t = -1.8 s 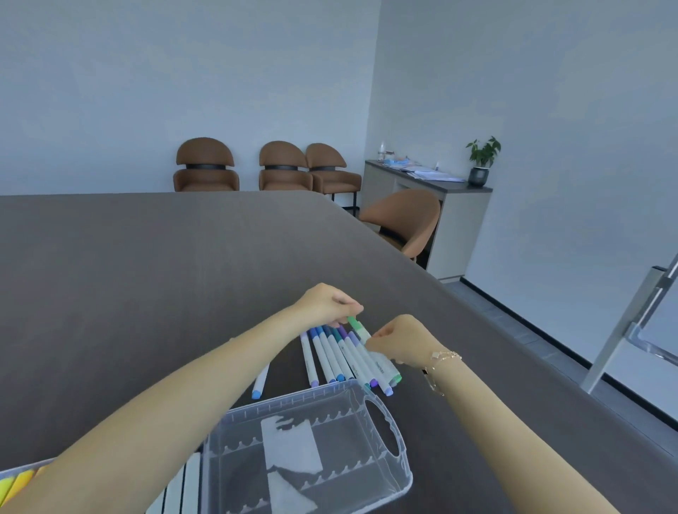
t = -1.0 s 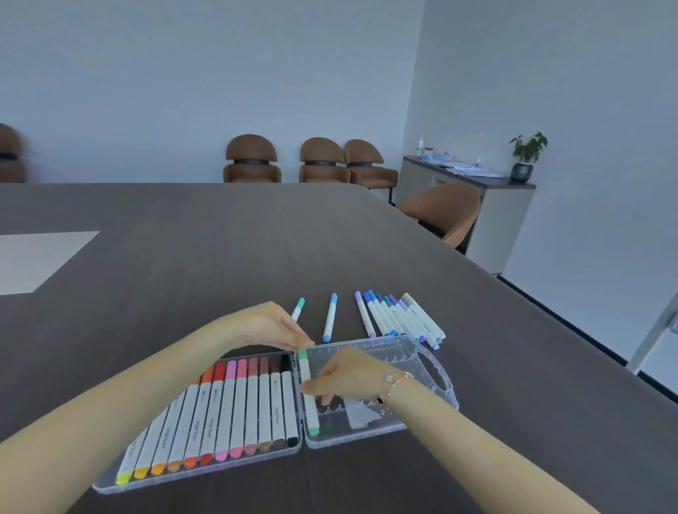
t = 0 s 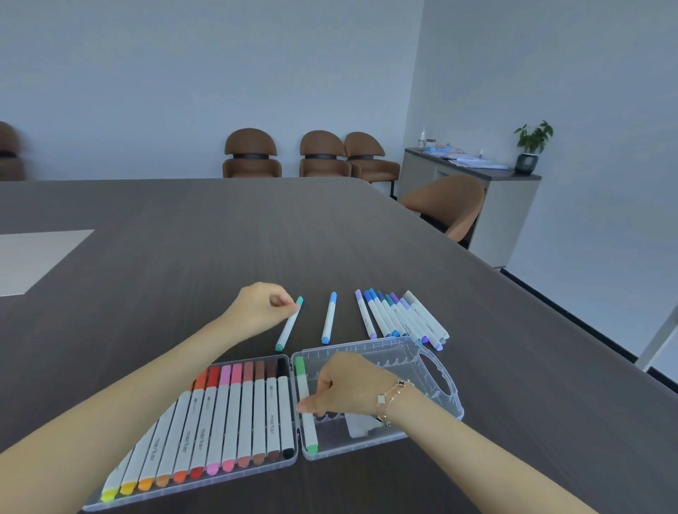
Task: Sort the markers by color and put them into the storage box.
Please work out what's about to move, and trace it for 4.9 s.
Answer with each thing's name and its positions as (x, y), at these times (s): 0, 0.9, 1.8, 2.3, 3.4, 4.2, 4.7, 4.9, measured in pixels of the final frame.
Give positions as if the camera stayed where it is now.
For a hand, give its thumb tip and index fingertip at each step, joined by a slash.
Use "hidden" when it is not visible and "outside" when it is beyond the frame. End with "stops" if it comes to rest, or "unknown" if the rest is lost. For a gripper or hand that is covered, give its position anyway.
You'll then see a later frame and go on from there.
mint green marker: (289, 323) (324, 320) (319, 405) stops
dark teal marker: (402, 317) (402, 317) (402, 317) (402, 317) (401, 316) (330, 402) stops
left hand: (300, 305)/(296, 309) (325, 281)/(323, 282) (322, 358)/(316, 356) (326, 345)/(319, 346) (385, 282)/(385, 284) (341, 352)/(339, 349) (330, 360)/(331, 355) (330, 357)/(332, 353)
right hand: (297, 390)/(317, 402) (317, 305)/(310, 323) (302, 396)/(331, 406) (306, 394)/(335, 403) (395, 307)/(406, 316) (320, 391)/(347, 399) (318, 397)/(341, 409) (318, 396)/(338, 403)

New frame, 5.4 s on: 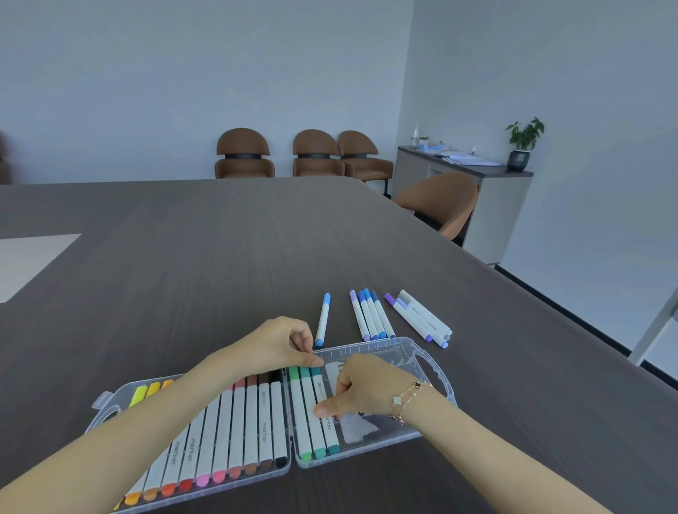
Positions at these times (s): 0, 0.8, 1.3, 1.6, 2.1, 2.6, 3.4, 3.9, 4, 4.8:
light blue marker: (323, 319) (323, 319) (327, 323) (342, 316) (338, 364) (337, 402) (329, 399) stops
medium blue marker: (374, 313) (374, 313) (374, 313) (374, 313) (374, 313) (374, 313) (374, 313) (374, 306) (374, 306) (347, 398)
left hand: (325, 361)/(313, 352) (339, 286)/(339, 287) (333, 296)/(326, 299) (345, 285)/(343, 286) (345, 314)/(338, 316) (338, 357)/(324, 353) (335, 286)/(334, 290) (358, 279)/(362, 282) (367, 276)/(366, 282) (345, 347)/(347, 339)
right hand: (311, 401)/(332, 405) (373, 310)/(381, 312) (370, 298)/(379, 299) (343, 300)/(348, 318) (332, 352)/(350, 373) (327, 396)/(343, 410) (386, 305)/(387, 308) (374, 300)/(379, 300) (371, 300)/(380, 305) (344, 396)/(369, 403)

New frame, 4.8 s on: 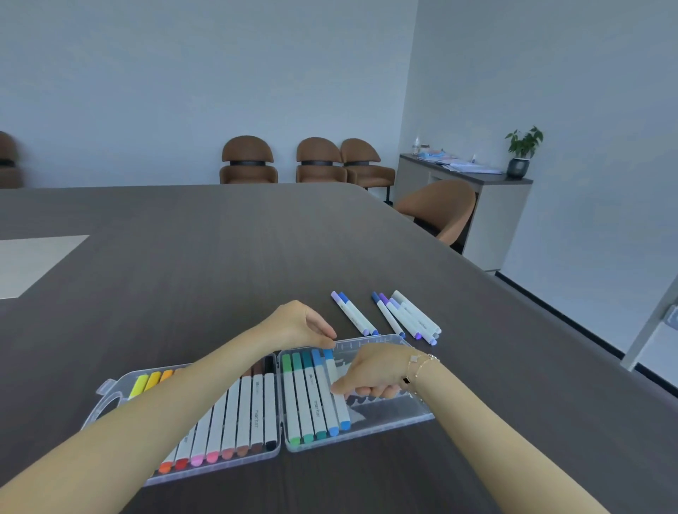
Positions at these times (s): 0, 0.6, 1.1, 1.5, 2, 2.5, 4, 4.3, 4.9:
royal blue marker: (358, 313) (358, 313) (358, 313) (361, 313) (354, 304) (348, 372) (346, 389) stops
navy blue marker: (388, 315) (388, 315) (388, 315) (388, 315) (388, 315) (388, 315) (386, 316) (374, 337) (361, 389)
left hand: (336, 342)/(338, 335) (325, 314)/(328, 314) (341, 289)/(345, 293) (353, 291)/(355, 292) (352, 265)/(346, 268) (347, 335)/(338, 329) (374, 289)/(373, 290) (367, 293)/(366, 290) (357, 343)/(354, 339)
right hand: (333, 387)/(356, 393) (346, 350)/(361, 369) (362, 308)/(371, 322) (359, 315)/(370, 321) (351, 302)/(361, 319) (342, 366)/(355, 375) (385, 306)/(393, 311) (371, 323)/(387, 336) (352, 375)/(363, 387)

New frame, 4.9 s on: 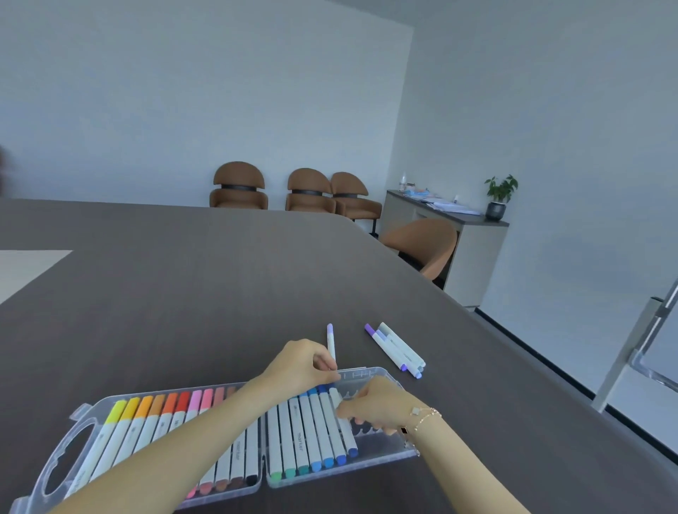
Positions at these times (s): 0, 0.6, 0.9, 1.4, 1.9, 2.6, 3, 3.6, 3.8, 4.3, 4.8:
pale lavender marker: (398, 354) (398, 354) (398, 354) (398, 354) (380, 360) (353, 419) stops
light purple marker: (332, 346) (332, 346) (332, 346) (332, 346) (332, 346) (332, 346) (332, 346) (332, 346) (333, 348) (361, 396) (365, 418)
left hand: (342, 375)/(340, 370) (340, 380)/(338, 375) (337, 351)/(337, 354) (379, 323)/(380, 333) (378, 322)/(368, 326) (347, 376)/(340, 373) (349, 375)/(338, 372) (321, 319)/(320, 319) (332, 323)/(329, 322) (356, 353)/(350, 352) (357, 376)/(352, 369)
right hand: (336, 407)/(347, 419) (332, 415)/(353, 429) (376, 364)/(389, 378) (413, 354)/(411, 357) (383, 359)/(393, 370) (347, 417)/(359, 429) (346, 420)/(369, 425) (328, 340)/(344, 351) (329, 346)/(340, 349) (353, 393)/(373, 409) (359, 411)/(381, 422)

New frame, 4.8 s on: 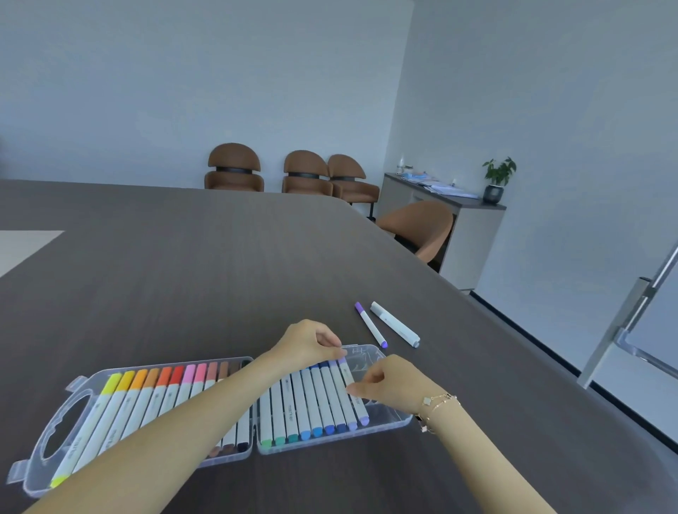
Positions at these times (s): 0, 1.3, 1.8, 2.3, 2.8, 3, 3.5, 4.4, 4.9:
dark purple marker: (371, 324) (373, 331) (361, 381) (361, 392) stops
light gray marker: (397, 321) (397, 321) (397, 321) (397, 321) (397, 321) (397, 321) (399, 326) (373, 383) (371, 392)
left hand: (347, 351)/(342, 345) (362, 299)/(354, 302) (355, 343)/(346, 340) (362, 353)/(350, 347) (358, 346)/(353, 342) (355, 306)/(356, 306) (385, 300)/(381, 306) (371, 346)/(364, 345) (367, 352)/(363, 348)
right hand: (347, 384)/(369, 393) (376, 328)/(380, 338) (361, 382)/(373, 393) (358, 380)/(360, 387) (370, 363)/(378, 373) (415, 322)/(410, 327) (408, 326)/(408, 331) (377, 381)/(399, 381) (368, 381)/(378, 391)

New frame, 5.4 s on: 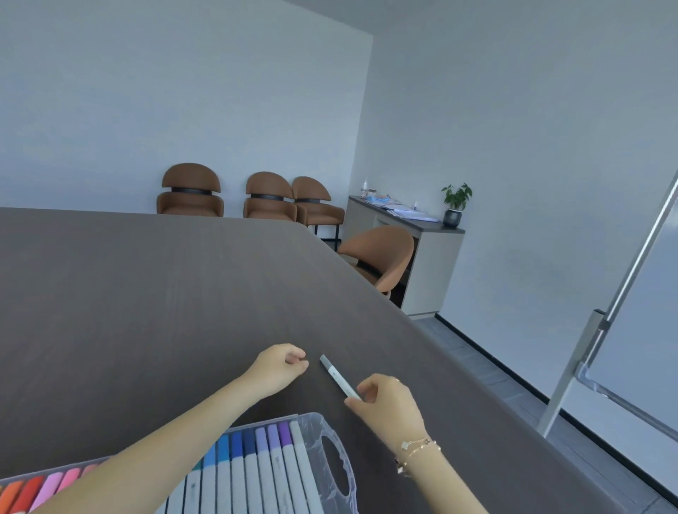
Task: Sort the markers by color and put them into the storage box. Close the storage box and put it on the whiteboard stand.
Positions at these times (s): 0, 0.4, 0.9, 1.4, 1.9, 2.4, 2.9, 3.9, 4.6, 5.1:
clear plastic marker case: (169, 494) (169, 494) (169, 494) (169, 494) (169, 494) (169, 494) (169, 494) (215, 394) (209, 370) (206, 359)
dark gray marker: (344, 385) (347, 388) (332, 415) (326, 474) (325, 475) (324, 472) (326, 467) hidden hidden hidden
left hand: (306, 359)/(306, 350) (329, 355)/(325, 356) (321, 368)/(312, 369) (319, 415)/(309, 418) (320, 420)/(308, 414) (318, 413)/(302, 413) (97, 421)/(103, 425) (30, 308)/(80, 337) (142, 291)/(155, 290) (140, 312)/(139, 271)
right hand: (346, 394)/(355, 390) (355, 386)/(356, 393) (337, 424)/(345, 432) (319, 481)/(342, 494) (317, 487)/(366, 484) (318, 480)/(363, 482) (343, 451)/(365, 470) (285, 298)/(277, 309) (211, 331)/(210, 317) (219, 318)/(253, 267)

